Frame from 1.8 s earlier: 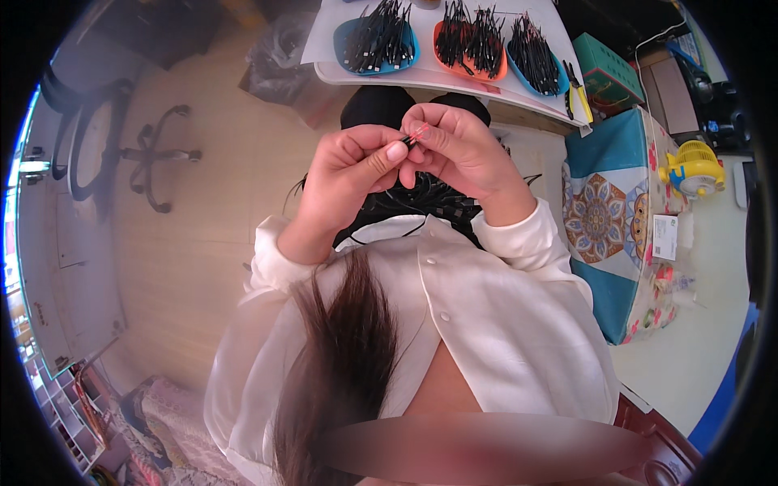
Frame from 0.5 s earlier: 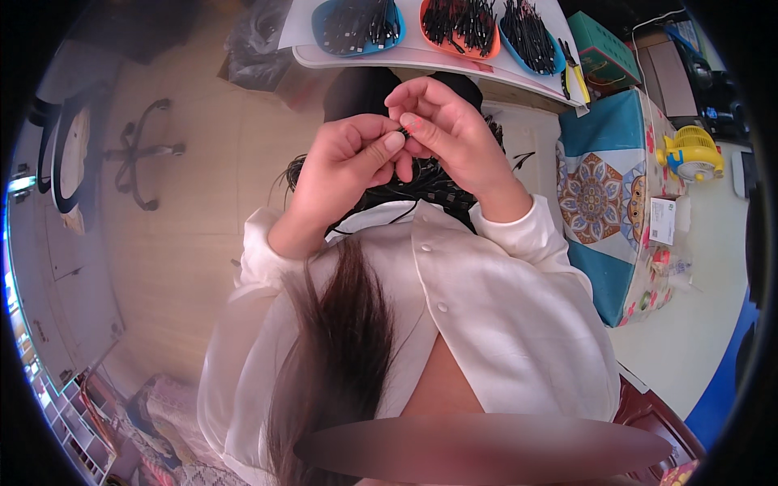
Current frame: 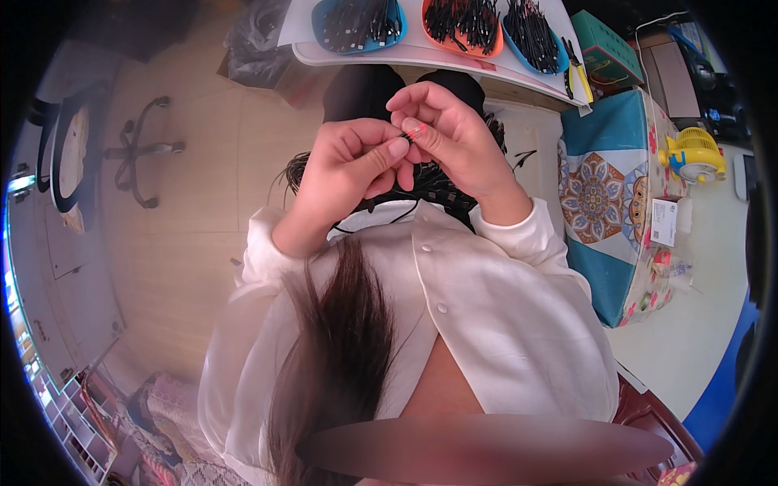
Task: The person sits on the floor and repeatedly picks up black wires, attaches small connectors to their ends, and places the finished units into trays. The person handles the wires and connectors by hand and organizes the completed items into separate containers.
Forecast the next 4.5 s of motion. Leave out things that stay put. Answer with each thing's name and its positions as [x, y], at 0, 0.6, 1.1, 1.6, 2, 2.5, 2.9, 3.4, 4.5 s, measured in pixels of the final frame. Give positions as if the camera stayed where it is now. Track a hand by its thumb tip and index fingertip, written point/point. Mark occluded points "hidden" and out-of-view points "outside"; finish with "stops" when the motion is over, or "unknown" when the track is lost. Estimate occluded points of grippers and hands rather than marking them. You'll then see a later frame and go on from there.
black multi-connector cable bundle: [407, 137] [403, 127] [401, 134] [408, 139] [407, 141] [421, 148] [414, 162] [397, 152] [410, 156]
left hand: [403, 140]/[414, 154] [398, 132]/[408, 146] [394, 138]/[401, 154] [403, 152]/[404, 153] [399, 149]/[403, 149] [399, 162]/[409, 158] [407, 161]/[412, 174] [385, 147]/[396, 149] [394, 152]/[408, 152]
right hand: [405, 124]/[390, 105] [424, 111]/[425, 127] [442, 126]/[437, 91] [427, 141]/[431, 126] [437, 149]/[441, 123] [427, 153]/[426, 163] [425, 171]/[426, 148] [458, 119]/[461, 105] [427, 163]/[432, 145]

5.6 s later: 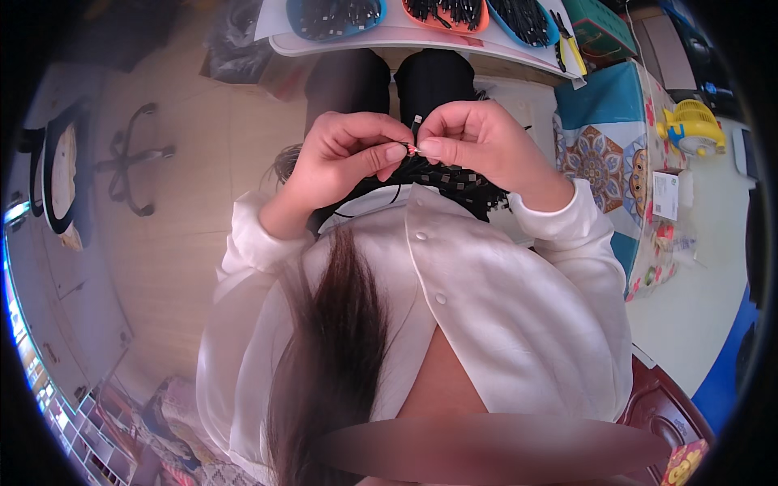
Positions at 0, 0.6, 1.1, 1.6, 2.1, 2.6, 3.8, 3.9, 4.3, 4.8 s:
black multi-connector cable bundle: [408, 149] [410, 132] outside outside outside outside outside stops
left hand: [398, 152]/[411, 148] [383, 145]/[401, 126] outside outside outside outside outside stops
right hand: [424, 153]/[422, 149] [419, 141]/[428, 128] [437, 85]/[436, 86] [426, 93]/[433, 94] stops

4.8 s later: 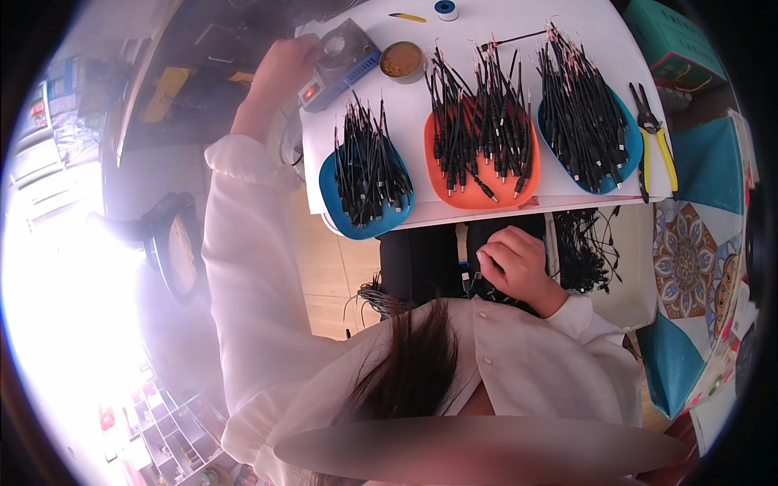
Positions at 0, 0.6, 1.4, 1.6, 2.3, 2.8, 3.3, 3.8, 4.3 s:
black multi-connector cable bundle: [321, 46] [253, 106] outside [650, 427] [588, 209] hidden hidden hidden hidden
short black connector cable: hidden hidden hidden hidden hidden [370, 113] [357, 135] [353, 205] [423, 277]
short black connector cable: hidden hidden hidden hidden hidden hidden [467, 118] [470, 123] [434, 283]
left hand: [316, 53]/[316, 49] [238, 112]/[236, 102] outside [585, 471]/[642, 426] [361, 218]/[362, 205] [388, 123]/[377, 127] [334, 130]/[332, 129] [353, 211]/[360, 202] [408, 266]/[408, 262]
right hand: [484, 253]/[490, 254] [482, 251]/[489, 252] [503, 453]/[530, 421] [641, 435]/[642, 405] [579, 208]/[585, 208] [523, 202]/[528, 197] [459, 126]/[479, 129] [465, 110]/[480, 110] [439, 283]/[443, 277]

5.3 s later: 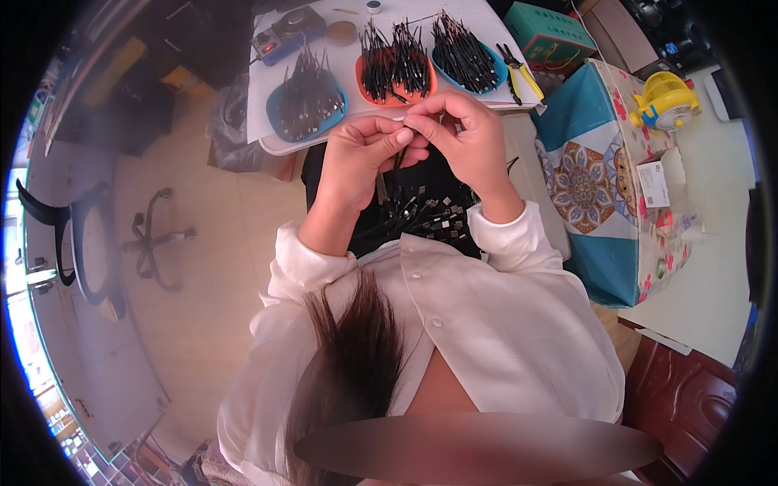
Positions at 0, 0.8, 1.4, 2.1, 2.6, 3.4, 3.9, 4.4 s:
short black connector cable: [402, 128] [415, 137] [396, 128] [364, 130] [358, 141] [357, 184] [354, 209] [252, 297]
short black connector cable: [399, 158] [415, 139] [386, 170] [366, 176] hidden hidden hidden hidden
short black connector cable: hidden hidden hidden [466, 60] [370, 164] [362, 188] hidden hidden
left hand: [402, 129]/[410, 129] [409, 141]/[417, 141] [392, 132]/[399, 127] [360, 130]/[372, 126] [351, 144]/[362, 131] [357, 189]/[369, 182] [347, 214]/[361, 218] [216, 270]/[226, 263]
right hand: [414, 118]/[416, 115] [423, 127]/[418, 123] [426, 101]/[420, 105] [467, 62]/[473, 65] [378, 165]/[373, 159] [367, 180]/[366, 177] [357, 198]/[351, 197] [331, 229]/[334, 223]

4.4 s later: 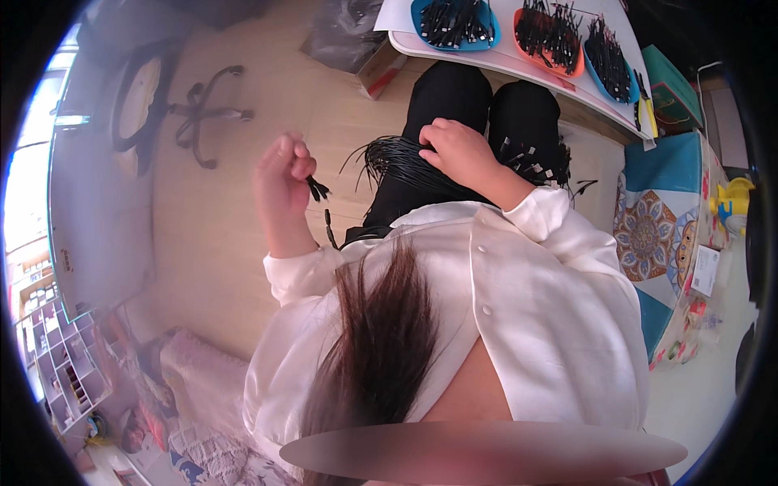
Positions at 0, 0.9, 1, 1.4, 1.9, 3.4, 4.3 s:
short black connector cable: [311, 182] [374, 81] [397, 93] [444, 121] [465, 103] [486, 136] [487, 132]
long black USB cable: [329, 228] [392, 57] [423, 64] [467, 97] [470, 108] hidden hidden
left hand: [283, 138]/[298, 135] [368, 81]/[386, 76] [392, 96]/[410, 90] [441, 121]/[453, 111] [462, 109]/[475, 102] [481, 136]/[492, 143] [485, 136]/[494, 140]
right hand: [424, 151]/[429, 146] [442, 188]/[446, 179] [452, 156]/[451, 143] [479, 75]/[474, 73] [479, 106]/[481, 103] [503, 114]/[493, 115] [495, 117]/[482, 110]

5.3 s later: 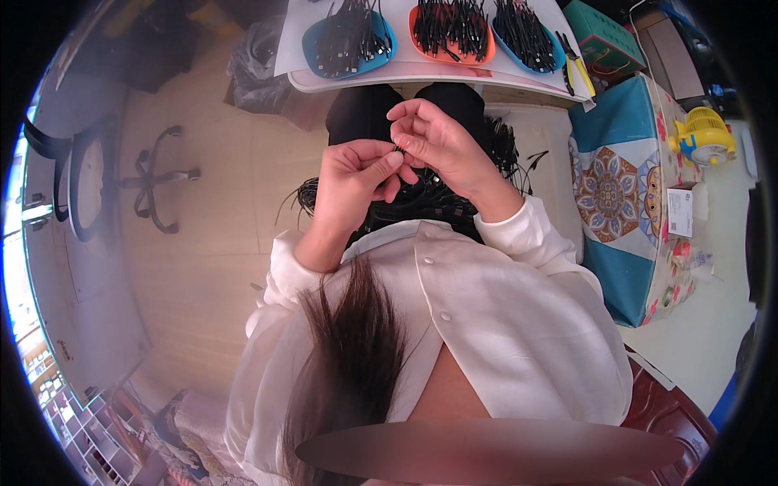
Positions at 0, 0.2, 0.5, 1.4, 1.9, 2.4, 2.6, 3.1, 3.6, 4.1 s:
short black connector cable: [399, 149] [397, 150] [400, 163] [407, 169] [414, 170] [419, 173] [424, 178] [425, 176] [415, 185] [400, 175]
left hand: [398, 153]/[409, 156] [395, 155]/[404, 159] [399, 159]/[405, 167] [401, 174]/[408, 180] [402, 177]/[407, 167] [407, 184]/[413, 172] [408, 188]/[417, 173] [415, 185]/[418, 176] [409, 188]/[418, 185] [384, 175]/[398, 172]
right hand: [400, 135]/[391, 120] [405, 132]/[399, 130] [393, 148]/[415, 153] [431, 171]/[422, 159] [435, 174]/[435, 167] [434, 176]/[440, 174] [434, 176]/[433, 183] [439, 187]/[443, 172] [431, 187]/[431, 174] [433, 179]/[425, 154]

